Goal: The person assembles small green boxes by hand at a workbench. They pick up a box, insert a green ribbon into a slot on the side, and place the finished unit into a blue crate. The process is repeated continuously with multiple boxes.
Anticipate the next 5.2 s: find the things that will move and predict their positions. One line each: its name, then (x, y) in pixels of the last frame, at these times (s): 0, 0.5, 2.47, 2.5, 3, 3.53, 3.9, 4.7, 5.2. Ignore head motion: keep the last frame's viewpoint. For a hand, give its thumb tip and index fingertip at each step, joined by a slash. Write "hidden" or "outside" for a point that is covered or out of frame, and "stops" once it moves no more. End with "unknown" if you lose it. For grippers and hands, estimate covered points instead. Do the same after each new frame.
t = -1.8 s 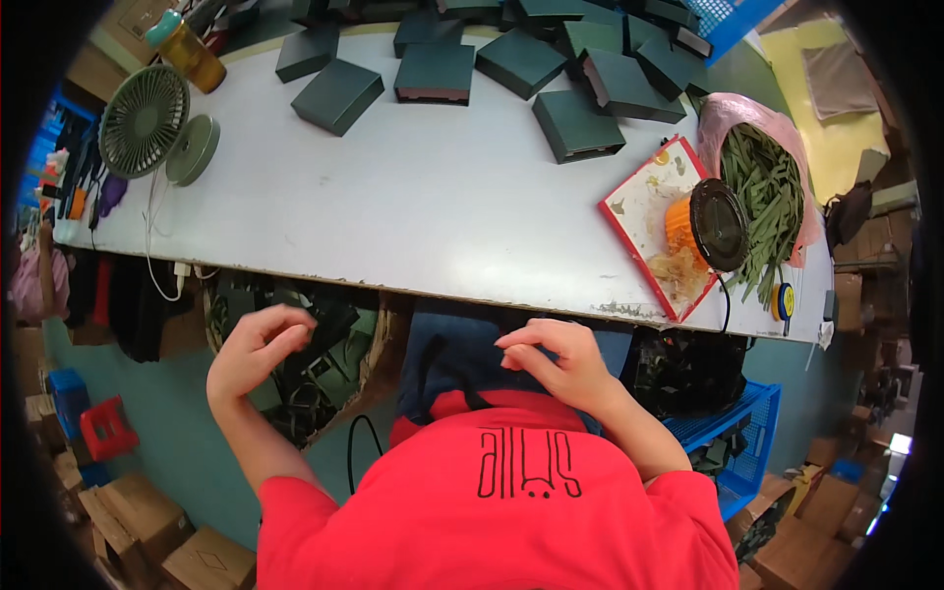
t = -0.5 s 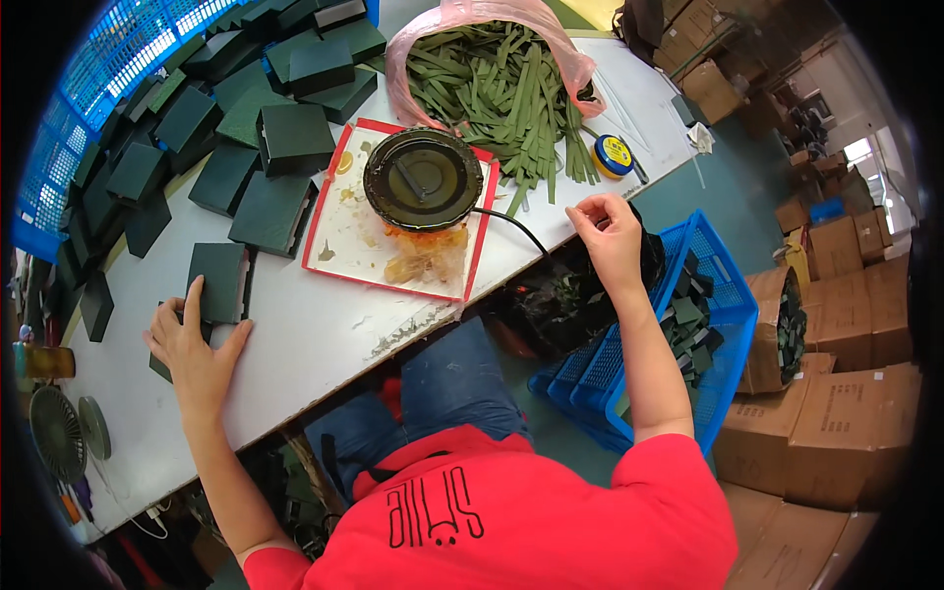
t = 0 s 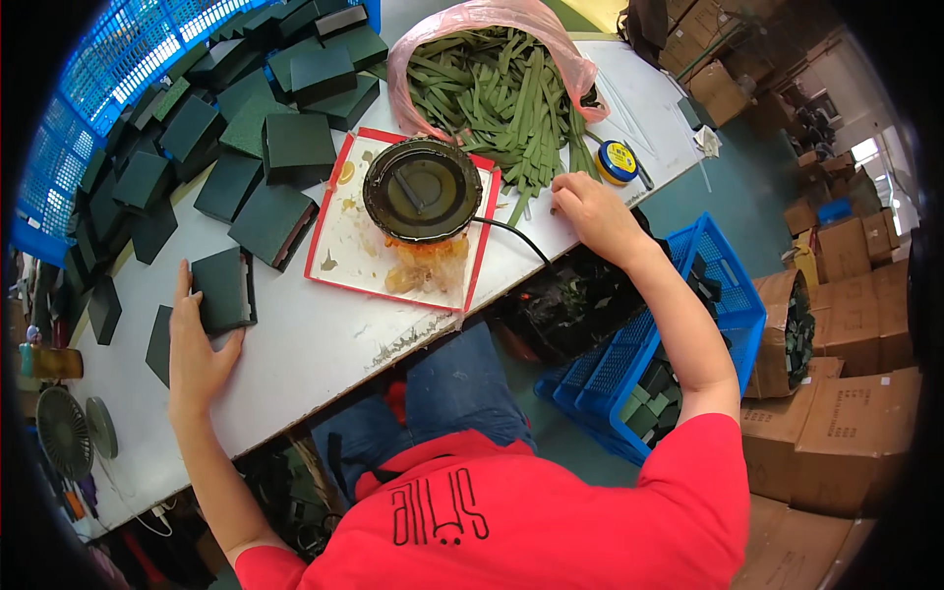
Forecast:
dark green box sleeve: (223, 289) (255, 298) (259, 335) (259, 335) (259, 335) (259, 335) (259, 335) (272, 343) (298, 345)
olive green ribbon: hidden hidden hidden hidden hidden hidden hidden (492, 308) (475, 273)
left hand: (230, 329)/(200, 277) (269, 332)/(228, 275) (397, 349)/(391, 353) (399, 350)/(393, 352) (376, 347)/(372, 344) (472, 386)/(477, 361) (437, 386)/(433, 382) (302, 387)/(242, 302) (318, 384)/(270, 307)
right hand: (567, 207)/(564, 202) (541, 273)/(527, 264) (441, 391)/(411, 361) (441, 395)/(411, 365) (583, 372)/(571, 356) (723, 289)/(717, 272) (629, 303)/(614, 299) (488, 311)/(483, 311) (478, 237)/(475, 253)

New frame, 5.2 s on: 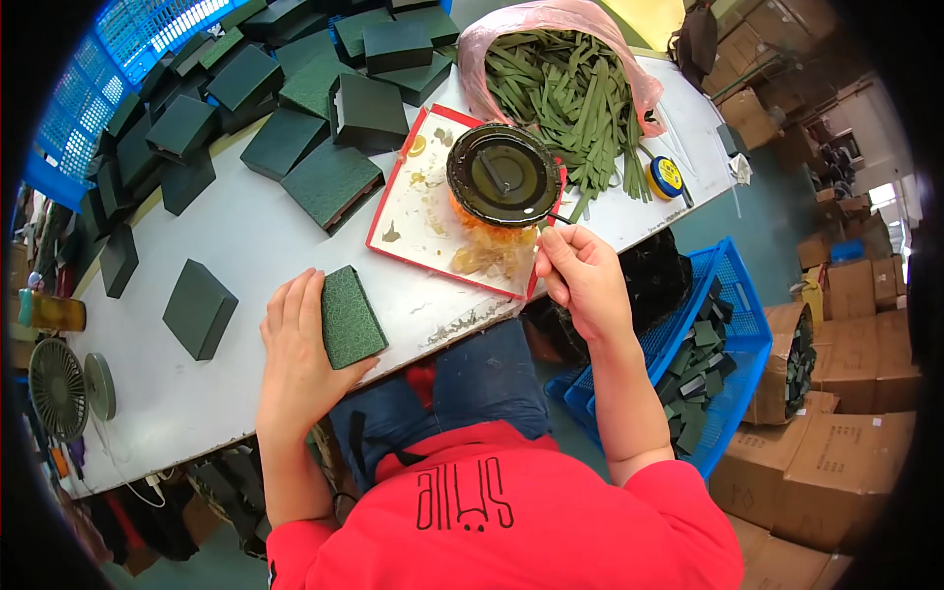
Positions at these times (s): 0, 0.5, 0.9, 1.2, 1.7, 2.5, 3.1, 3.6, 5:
dark green box sleeve: (344, 317) (349, 319) (357, 318) (389, 354) (399, 363) (384, 346) (363, 375) (361, 373) (406, 379)
olive green ribbon: (540, 263) (535, 264) (536, 274) (445, 383) (441, 390) (451, 358) (487, 361) (498, 352) (492, 412)
left hand: (357, 360)/(318, 273) (361, 359)/(320, 276) (378, 358)/(328, 273) (410, 400)/(388, 293) (418, 411)/(402, 298) (404, 389)/(380, 288) (389, 420)/(352, 320) (387, 421)/(351, 320) (420, 423)/(403, 315)
right hand: (549, 229)/(541, 244) (539, 219)/(536, 240) (543, 249)/(541, 262) (452, 382)/(460, 386) (438, 393)/(463, 398) (475, 362)/(470, 356) (565, 314)/(541, 301) (562, 265)/(547, 259) (482, 345)/(486, 353)

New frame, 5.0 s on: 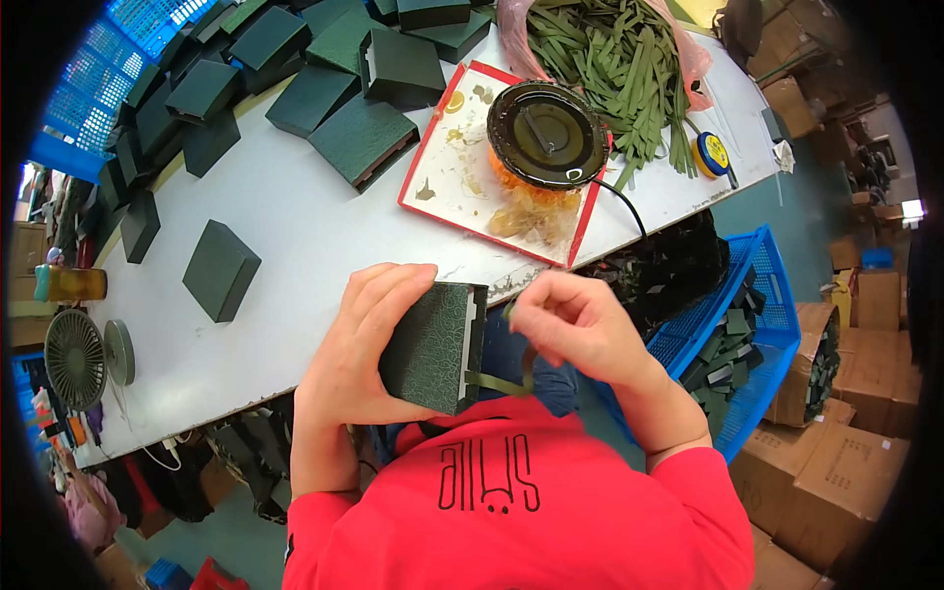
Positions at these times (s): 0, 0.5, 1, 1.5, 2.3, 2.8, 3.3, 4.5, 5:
dark green box sleeve: (434, 347) (438, 355) (442, 350) (405, 331) (321, 309) (327, 310) (298, 288) (324, 296) (325, 295)
olive green ribbon: (524, 386) (529, 398) (527, 371) (509, 342) (381, 206) (289, 206) hidden (331, 310) (332, 310)
olive green ribbon: hidden hidden hidden hidden hidden hidden (644, 162) (637, 178) (647, 187)
left hand: (446, 393)/(435, 277) (451, 399)/(446, 282) (450, 394)/(452, 288) (423, 378)/(398, 263) (326, 309)/(307, 255) (298, 287)/(280, 283) (315, 315)/(295, 329) (344, 339)/(335, 265) (347, 336)/(335, 264)
right hand: (518, 314)/(521, 323) (485, 324)/(502, 336) (496, 304)/(498, 319) (680, 233)/(655, 253) (633, 191)/(628, 180) (640, 172)/(639, 162) (650, 165)/(650, 158) (647, 178)/(645, 178) (657, 201)/(662, 180)

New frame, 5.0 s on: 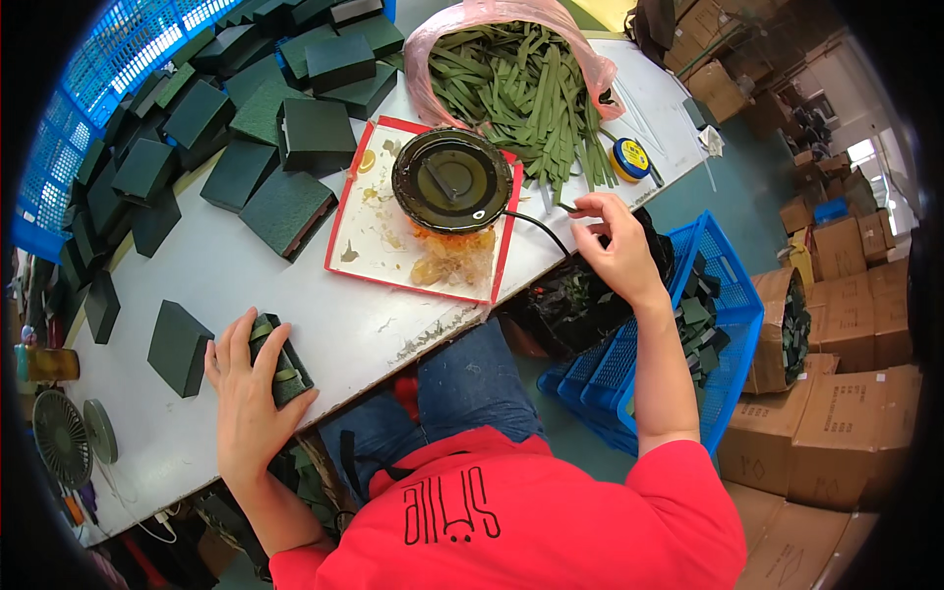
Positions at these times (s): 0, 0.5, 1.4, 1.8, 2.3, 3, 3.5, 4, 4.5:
dark green box sleeve: (276, 361) (282, 359) (293, 356) (293, 356) (295, 355) (339, 383) (342, 388) (346, 392) (359, 395)
olive green ribbon: (285, 375) (290, 372) (299, 368) (300, 368) (300, 366) (333, 407) (338, 411) (343, 415) (364, 418)
olive green ribbon: (566, 208) (554, 221) (517, 261) (490, 277) (490, 280) (398, 422) (391, 418) hidden hidden
right hand: (577, 220)/(581, 197) (582, 240)/(557, 217) (520, 262)/(506, 265) (495, 230)/(484, 247) (495, 224)/(491, 242) (391, 405)/(406, 411) (385, 410)/(408, 415) (382, 410)/(409, 418) (393, 404)/(410, 410)

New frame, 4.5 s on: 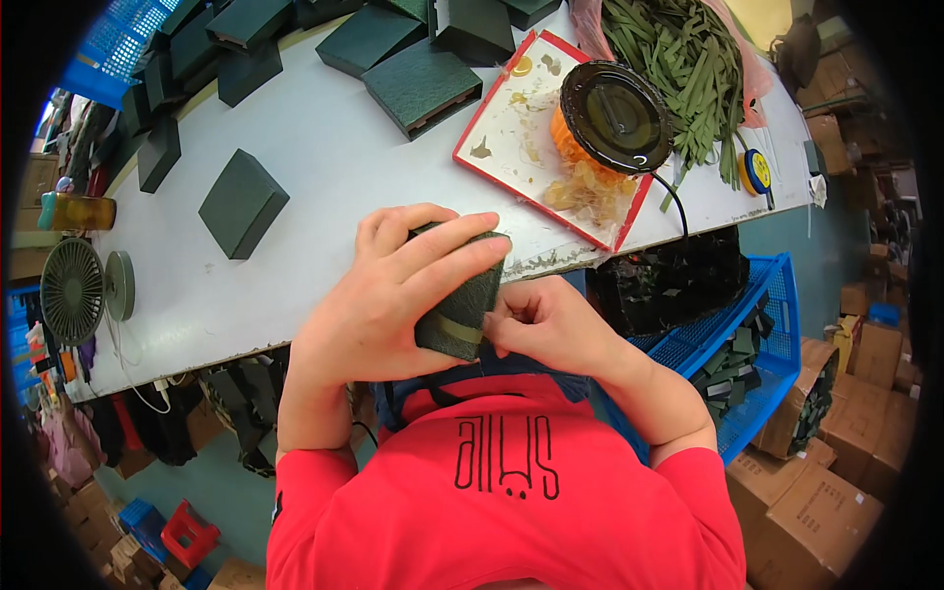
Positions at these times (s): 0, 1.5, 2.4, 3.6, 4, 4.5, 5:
dark green box sleeve: (457, 302) (433, 284) (450, 287) (466, 319) (457, 311) (463, 308) (444, 284)
olive green ribbon: (454, 329) (415, 314) (436, 319) (458, 350) (445, 340) (454, 339) (392, 285)
olive green ribbon: hidden (564, 274) (573, 306) (529, 343) (530, 322) (534, 328) (569, 312)
left hand: (461, 342)/(495, 244) (440, 341)/(448, 231) (457, 343)/(475, 227) (460, 363)/(510, 272) (455, 357)/(491, 251) (460, 350)/(501, 253) (452, 360)/(433, 223)
right hand: (481, 323)/(493, 335) (647, 199)/(630, 207) (634, 212)/(627, 223) (505, 286)/(524, 310) (530, 254)/(504, 275) (526, 259)/(514, 273) (573, 255)/(555, 240)

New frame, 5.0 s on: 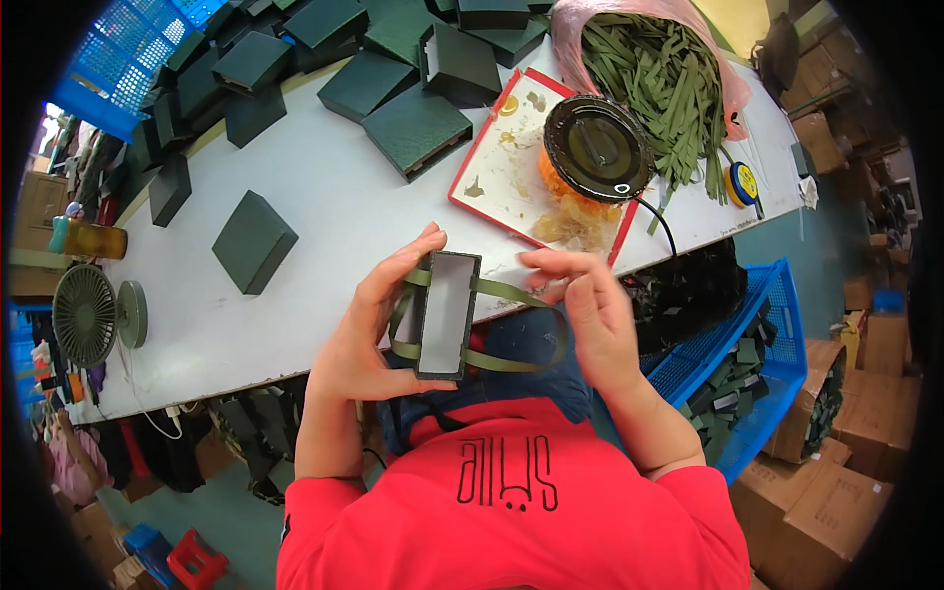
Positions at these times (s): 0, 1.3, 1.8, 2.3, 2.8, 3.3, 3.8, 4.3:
dark green box sleeve: (444, 316) (348, 316) (337, 290) (354, 285) (195, 409) hidden hidden hidden
dark green box sleeve: (254, 242) (254, 242) (254, 242) (254, 242) (254, 242) (254, 242) (305, 229) (335, 266)
olive green ribbon: (397, 317) (293, 290) (262, 269) (387, 207) (155, 360) hidden hidden hidden
olive green ribbon: (561, 336) (309, 305) (280, 282) (411, 243) (166, 337) hidden hidden hidden
left hand: (454, 385)/(432, 261) (331, 242)/(318, 189) (285, 233)/(274, 175) (399, 331)/(304, 213) (214, 401)/(169, 391) (216, 378)/(209, 381) (344, 254)/(299, 197) (498, 376)/(514, 364)
right hand: (562, 283)/(546, 270) (515, 256)/(499, 228) (492, 302)/(482, 289) (490, 312)/(481, 303) (520, 299)/(504, 297) (508, 319)/(507, 314) (519, 325)/(518, 322) (507, 370)/(510, 363)

